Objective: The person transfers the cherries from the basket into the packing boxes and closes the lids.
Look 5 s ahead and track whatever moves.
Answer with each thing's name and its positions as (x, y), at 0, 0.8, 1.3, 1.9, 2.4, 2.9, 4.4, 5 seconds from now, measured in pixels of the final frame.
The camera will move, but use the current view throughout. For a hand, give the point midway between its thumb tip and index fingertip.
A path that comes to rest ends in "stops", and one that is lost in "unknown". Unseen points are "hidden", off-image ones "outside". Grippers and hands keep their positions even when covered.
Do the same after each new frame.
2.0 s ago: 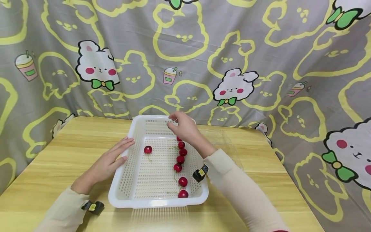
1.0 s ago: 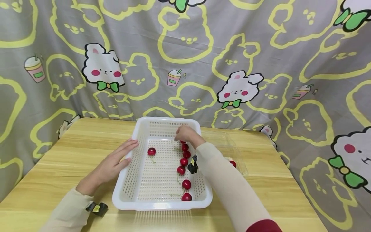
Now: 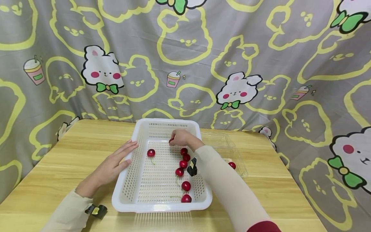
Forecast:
red cherry: (172, 140) (173, 134) (172, 131) (174, 129) (179, 130) (189, 132) (214, 153) (214, 161)
right hand: (171, 144) (171, 136) (170, 134) (172, 131) (178, 131) (187, 135) (213, 154) (214, 163)

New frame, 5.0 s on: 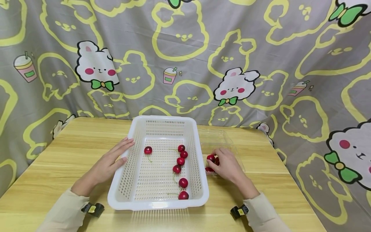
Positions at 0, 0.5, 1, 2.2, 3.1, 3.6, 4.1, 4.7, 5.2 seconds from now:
red cherry: (181, 148) (181, 148) (181, 148) (181, 148) (174, 151) (170, 153) (163, 157) (161, 161) (160, 158)
right hand: (211, 160) (210, 164) (209, 157) (176, 135) (171, 146) (173, 157) (164, 160) (160, 164) (159, 161)

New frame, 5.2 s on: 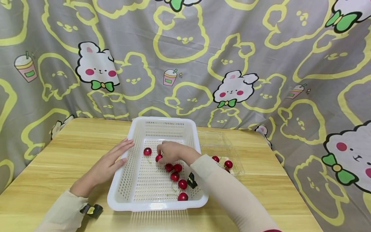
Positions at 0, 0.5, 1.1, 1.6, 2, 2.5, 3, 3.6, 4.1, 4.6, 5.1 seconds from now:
red cherry: (159, 159) (157, 152) (157, 147) (157, 142) (156, 138) (162, 134) (178, 131) (196, 135) (207, 142) (208, 152) (206, 161)
right hand: (159, 161) (156, 156) (155, 148) (155, 143) (154, 139) (162, 136) (176, 133) (195, 136) (205, 144) (207, 153) (205, 163)

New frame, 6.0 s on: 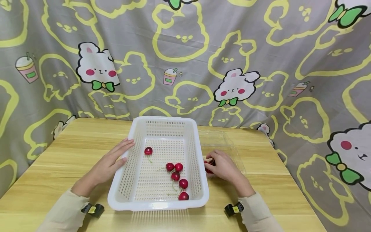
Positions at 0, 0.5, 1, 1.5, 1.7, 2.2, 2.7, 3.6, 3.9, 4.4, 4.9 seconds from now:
right hand: (206, 163) (210, 160) (207, 150) (195, 138) (188, 134) (169, 123) (153, 136) (161, 162) (164, 166) (168, 171) (164, 167)

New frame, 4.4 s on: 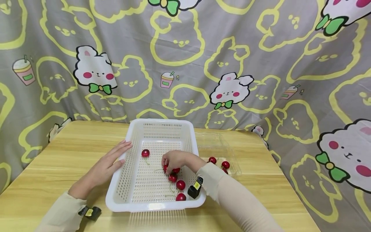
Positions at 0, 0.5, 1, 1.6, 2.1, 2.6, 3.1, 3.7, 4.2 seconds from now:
red cherry: (166, 168) (164, 165) (159, 162) (156, 155) (157, 146) (170, 141) (185, 141) (201, 147) (212, 154)
right hand: (165, 172) (162, 169) (156, 166) (153, 158) (154, 148) (168, 142) (183, 142) (200, 148) (211, 155)

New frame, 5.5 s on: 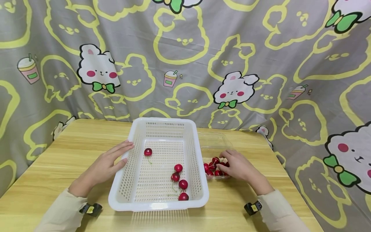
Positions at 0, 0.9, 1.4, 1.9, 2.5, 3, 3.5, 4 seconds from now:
red cherry: (179, 168) (179, 168) (179, 168) (179, 168) (179, 170) (177, 172) (169, 170) (163, 163)
right hand: (219, 163) (191, 146) (174, 150) (165, 158) (174, 171) (175, 174) (172, 174) (164, 167)

